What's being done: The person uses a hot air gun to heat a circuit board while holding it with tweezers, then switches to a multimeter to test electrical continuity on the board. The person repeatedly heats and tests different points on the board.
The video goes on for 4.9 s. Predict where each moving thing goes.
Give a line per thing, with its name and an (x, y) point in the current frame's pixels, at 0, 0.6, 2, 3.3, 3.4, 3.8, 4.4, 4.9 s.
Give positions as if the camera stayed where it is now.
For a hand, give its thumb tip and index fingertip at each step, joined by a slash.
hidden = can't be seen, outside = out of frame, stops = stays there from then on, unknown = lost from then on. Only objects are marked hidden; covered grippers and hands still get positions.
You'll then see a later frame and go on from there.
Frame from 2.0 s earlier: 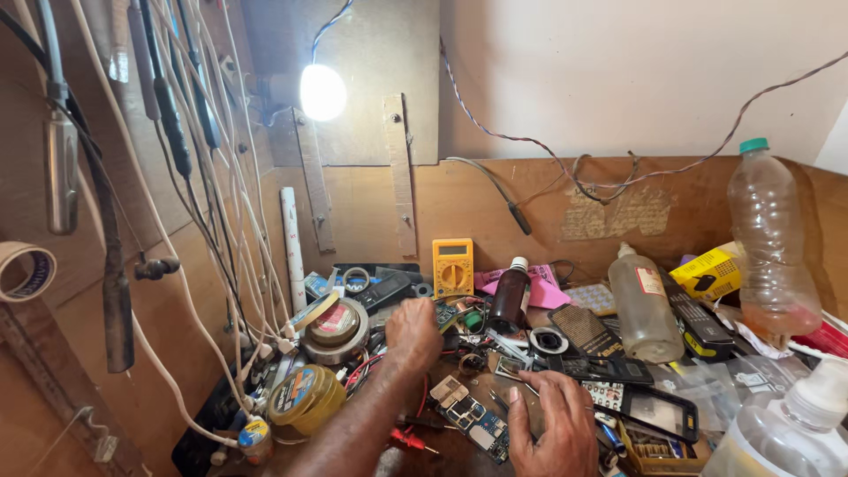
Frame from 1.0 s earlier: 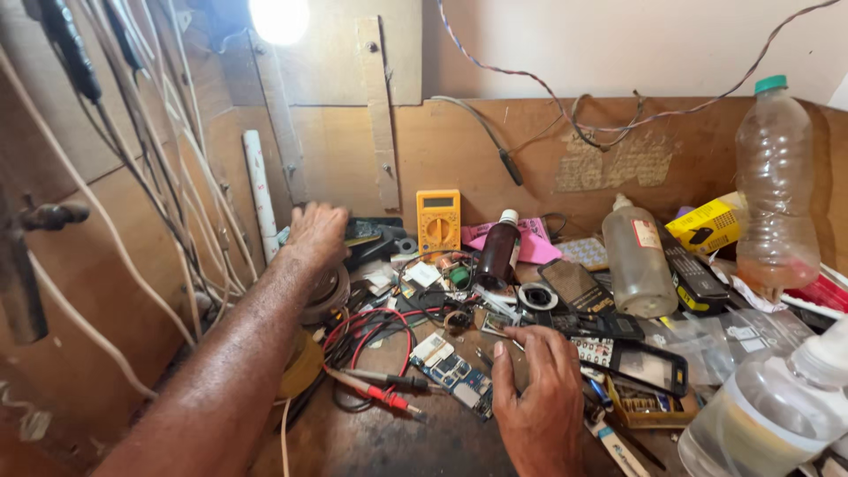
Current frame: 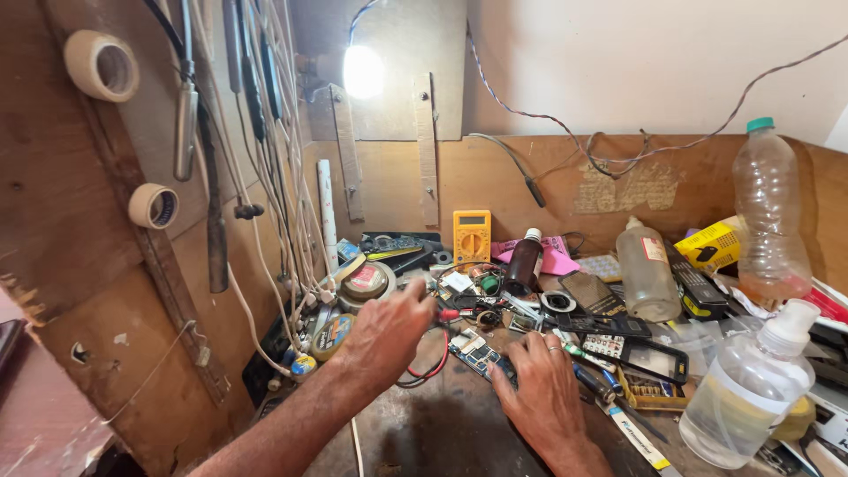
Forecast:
red multimeter probe: (441, 315) (407, 329) (487, 324) (508, 290) stops
black multimeter probe: (450, 314) (418, 327) (500, 328) (511, 330) (507, 327) (510, 330) (511, 327) (517, 327)
left hand: (407, 323)/(419, 315) (402, 329)/(412, 307) (450, 307)/(448, 301) (459, 249)/(460, 258) (460, 256)/(464, 254) (463, 253)/(462, 250) (466, 257)/(464, 255) (468, 245)/(468, 250)
right hand: (491, 370)/(509, 354) (538, 379)/(536, 370) (488, 352)/(492, 355) (497, 350)/(508, 349) (496, 352)/(505, 350) (499, 355)/(506, 339) (501, 351)/(509, 348) (504, 344)/(519, 358)

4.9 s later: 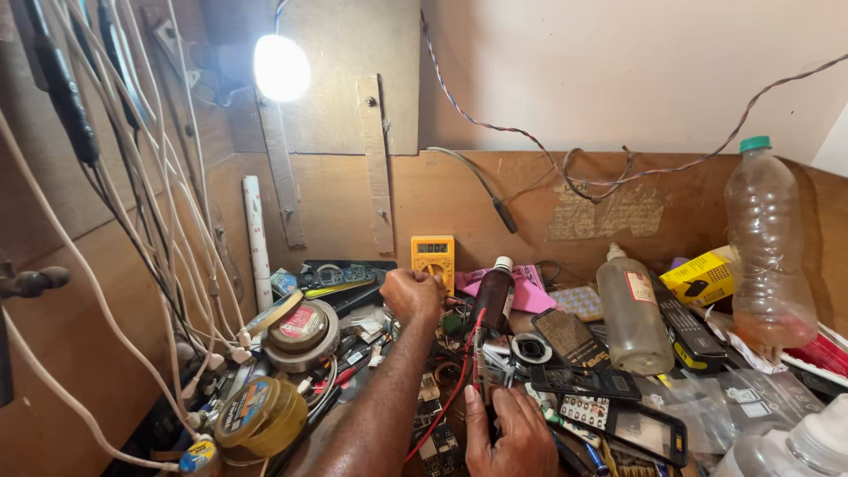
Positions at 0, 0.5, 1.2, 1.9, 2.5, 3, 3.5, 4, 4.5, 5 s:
red multimeter probe: (477, 344) (476, 354) (343, 398) (381, 394) (389, 405) stops
black multimeter probe: (484, 382) (486, 393) (422, 358) (490, 385) (490, 402) stops
left hand: (433, 270)/(432, 276) (421, 341)/(430, 327) (328, 378)/(346, 373) (406, 398)/(403, 390) (414, 405)/(406, 397) stops
right hand: (471, 392)/(488, 408) (472, 385)/(488, 398) (429, 353)/(437, 378) (482, 393)/(477, 386) (474, 411)/(471, 403) stops

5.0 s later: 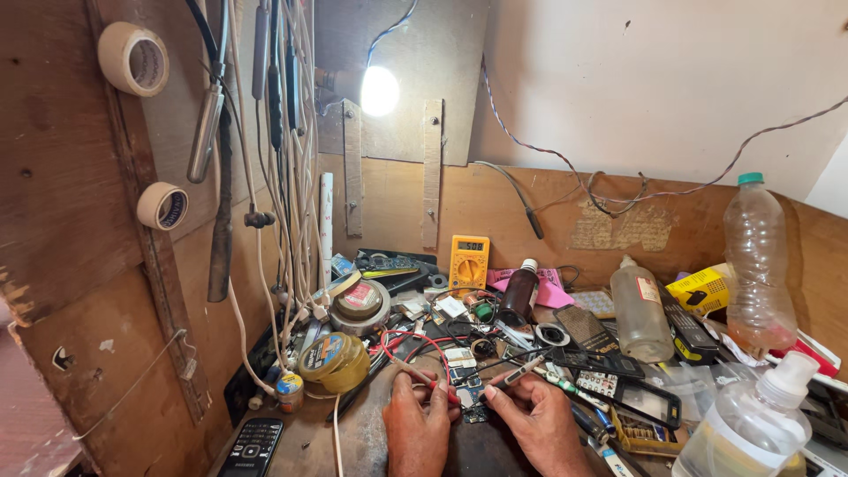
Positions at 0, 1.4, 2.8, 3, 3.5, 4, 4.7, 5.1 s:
red multimeter probe: (424, 379) (438, 360) (377, 356) stops
black multimeter probe: (517, 374) (445, 355) (390, 347) stops
metal tweezers: hidden hidden (505, 393) (504, 392) (523, 386) (519, 384) hidden hidden
left hand: (442, 383)/(434, 379) (462, 378)/(454, 377) (438, 409)/(489, 388) (450, 418)/(484, 388) (461, 421)/(481, 377) (468, 402)/(449, 369) (465, 378)/(466, 359) (467, 380)/(470, 362)
right hand: (491, 394)/(490, 388) (483, 405)/(474, 377) (518, 374)/(521, 371) (519, 383)/(523, 379) (526, 398)/(537, 392) (523, 396)/(533, 395) (500, 377)/(500, 348) (496, 380)/(492, 352)

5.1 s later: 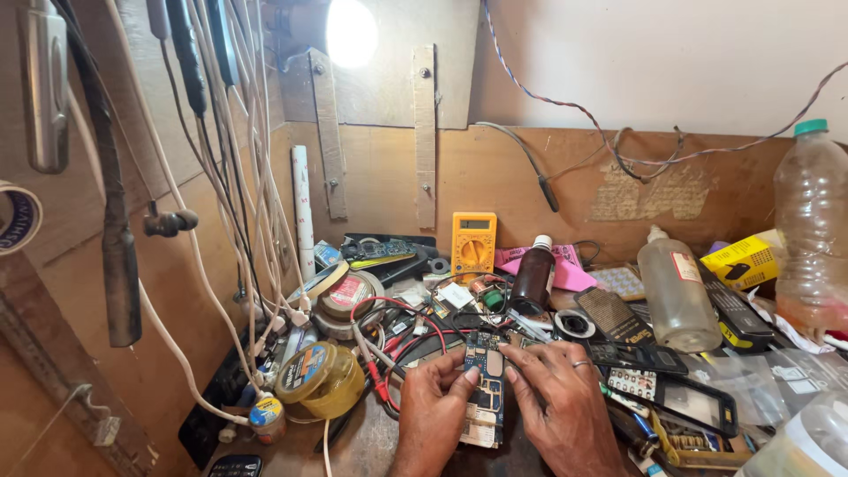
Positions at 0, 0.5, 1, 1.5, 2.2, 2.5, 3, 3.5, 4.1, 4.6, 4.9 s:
blue phone circuit board: (484, 390) (484, 390) (487, 392) (486, 390) (488, 390) (490, 390) (491, 388) (486, 379) (481, 365) (499, 368) (495, 360)
left hand: (477, 373)/(479, 352) (476, 373)/(484, 354) (480, 373)/(482, 354) (478, 371)/(482, 352) (479, 371)/(483, 355) (482, 372)/(486, 352) (482, 371)/(484, 347) (475, 363)/(478, 349) (464, 352)/(456, 342) (463, 355)/(453, 329) (464, 360)/(456, 332)
right hand: (511, 376)/(505, 345) (512, 374)/(504, 341) (512, 391)/(492, 344) (508, 392)/(495, 351) (508, 387)/(498, 351) (527, 375)/(516, 342) (524, 373)/(513, 339) (520, 370)/(517, 333) (467, 419)/(498, 347) (513, 401)/(522, 336) (520, 389)/(534, 326)

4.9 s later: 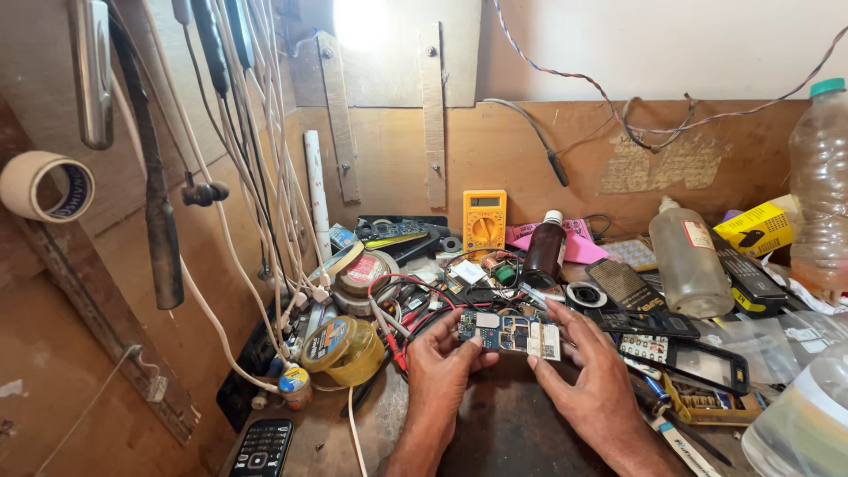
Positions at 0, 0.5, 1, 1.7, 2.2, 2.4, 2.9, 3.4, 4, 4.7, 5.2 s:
blue phone circuit board: (509, 334) (510, 333) (517, 332) (531, 332) (519, 321) (518, 320) (516, 320) (515, 321) (518, 319) (522, 368) (508, 371)
red multimeter probe: (390, 338) (390, 338) (390, 338) (390, 338) (390, 338) (390, 338) (390, 338) (390, 338) (390, 338) (390, 338) (422, 348)
left hand: (478, 334)/(469, 308) (480, 340)/(470, 314) (472, 318)/(482, 329) (482, 336)/(495, 334) (479, 336)/(491, 330) (478, 336)/(490, 329) (478, 334)/(489, 328) (477, 335)/(490, 329) (480, 337)/(490, 330) (428, 327)/(423, 320) (399, 313)/(374, 279)
right hand: (534, 360)/(546, 300) (539, 357)/(554, 305) (548, 349)/(558, 303) (562, 340)/(581, 298) (551, 346)/(565, 304) (548, 347)/(561, 306) (546, 348)/(554, 310) (546, 349)/(553, 312) (541, 345)/(540, 330) (526, 358)/(532, 381) (510, 355)/(514, 359)

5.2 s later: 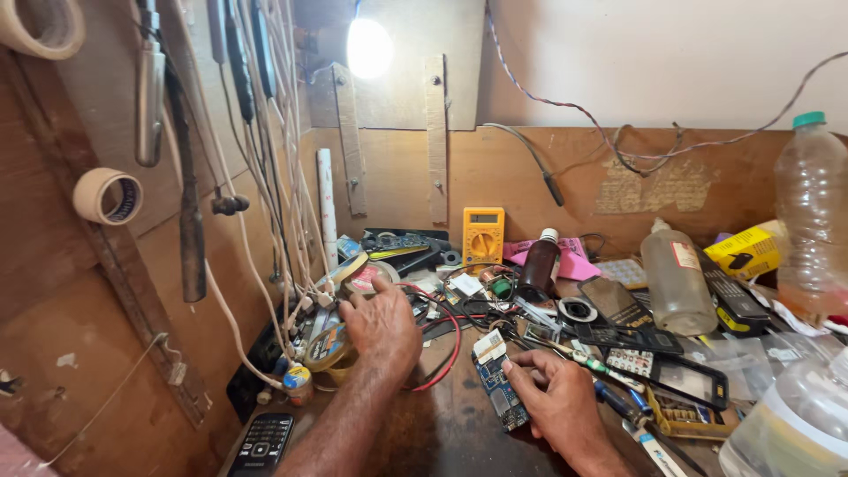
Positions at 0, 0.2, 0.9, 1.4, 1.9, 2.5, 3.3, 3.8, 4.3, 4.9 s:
blue phone circuit board: (501, 380) (486, 374) (476, 375) stops
red multimeter probe: (418, 353) (429, 355) (471, 365) (429, 341) (438, 347) (435, 347) stops
black multimeter probe: hidden hidden (496, 337) (533, 336) (532, 349) (542, 351) (541, 362) (542, 364) (544, 366) (536, 368)
left hand: (400, 322)/(378, 289) (396, 287)/(375, 268) (469, 327)/(460, 316) (449, 349)/(427, 329) (458, 363)/(442, 347) (455, 360)/(439, 348) stops
right hand: (505, 366)/(509, 371) (494, 359)/(502, 357) (494, 366)/(491, 366) (507, 358)/(505, 346) (505, 372)/(503, 363) (510, 372)/(506, 367) (514, 383)/(513, 381) stops

